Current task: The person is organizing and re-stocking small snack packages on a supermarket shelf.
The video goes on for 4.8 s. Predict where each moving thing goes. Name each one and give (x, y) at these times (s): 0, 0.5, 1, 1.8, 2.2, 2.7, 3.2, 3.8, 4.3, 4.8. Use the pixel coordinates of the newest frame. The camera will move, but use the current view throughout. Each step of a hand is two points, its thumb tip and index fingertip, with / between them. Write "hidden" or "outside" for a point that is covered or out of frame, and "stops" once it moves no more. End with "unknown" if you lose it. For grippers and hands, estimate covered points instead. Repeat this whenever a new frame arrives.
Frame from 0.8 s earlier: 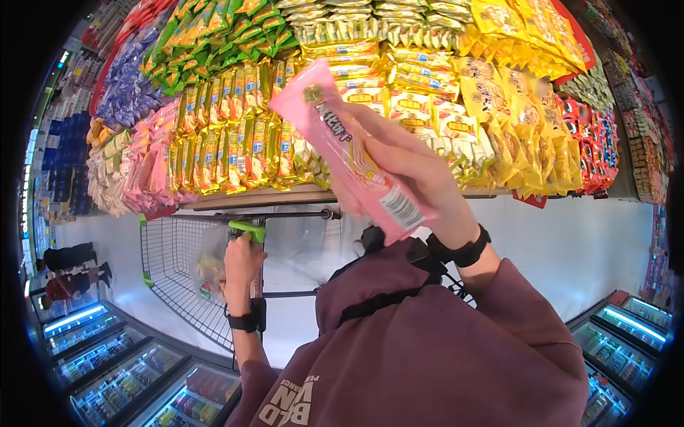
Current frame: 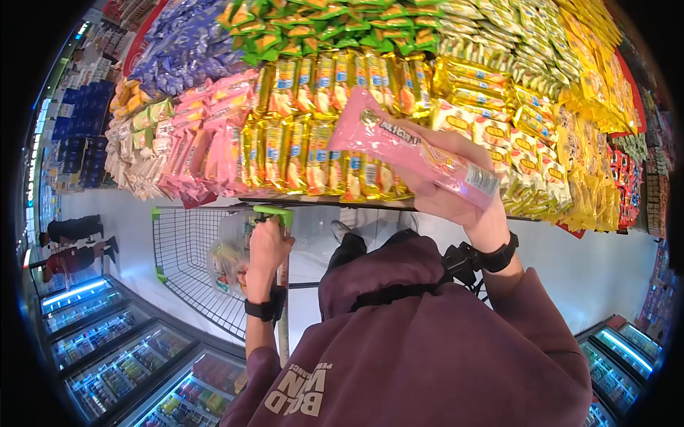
pink wafer packet: (415, 149) (311, 163) (273, 181) (231, 215) (220, 211) (225, 219) (225, 222) (224, 229) (237, 217) (227, 211)
wire shopping cart with green trim: (219, 267) (215, 261) (211, 261) (206, 262) stops
left hand: (289, 240)/(279, 230) (277, 243)/(265, 234) (266, 242)/(253, 234) (220, 221)/(223, 199) (206, 221)/(201, 201) (218, 235)/(202, 212) (219, 231)/(212, 211) (218, 247)/(207, 221) (235, 231)/(232, 199) (233, 240)/(231, 211)
right hand: (415, 179)/(413, 134) (336, 175)/(314, 146) (285, 169)/(261, 153) (241, 221)/(217, 206) (241, 224)/(241, 192) (247, 227)/(244, 202) (240, 231)/(240, 200) (248, 248)/(242, 219) (236, 241)/(249, 227) (222, 224)/(230, 209)

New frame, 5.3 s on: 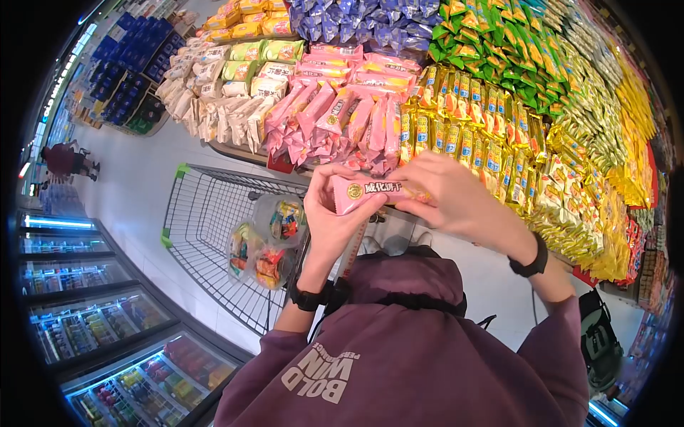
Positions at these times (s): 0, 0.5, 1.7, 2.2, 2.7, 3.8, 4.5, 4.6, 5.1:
pink wafer packet: (379, 192) (366, 125) (353, 112) stops
left hand: (380, 195)/(355, 171) (368, 147)/(352, 129) (361, 132)/(350, 112) (358, 134)/(352, 110) (361, 135)/(358, 113) (358, 146)/(357, 122) (358, 149)/(357, 124) (358, 149)/(357, 123) (360, 238)/(344, 242)
right hand: (401, 205)/(394, 179) (389, 109)/(370, 103) (368, 99)/(365, 92) (383, 99)/(376, 98) (367, 105)/(354, 105) (361, 120)/(343, 95) (369, 113)/(348, 96) (378, 112)/(349, 95) (415, 238)/(380, 220)

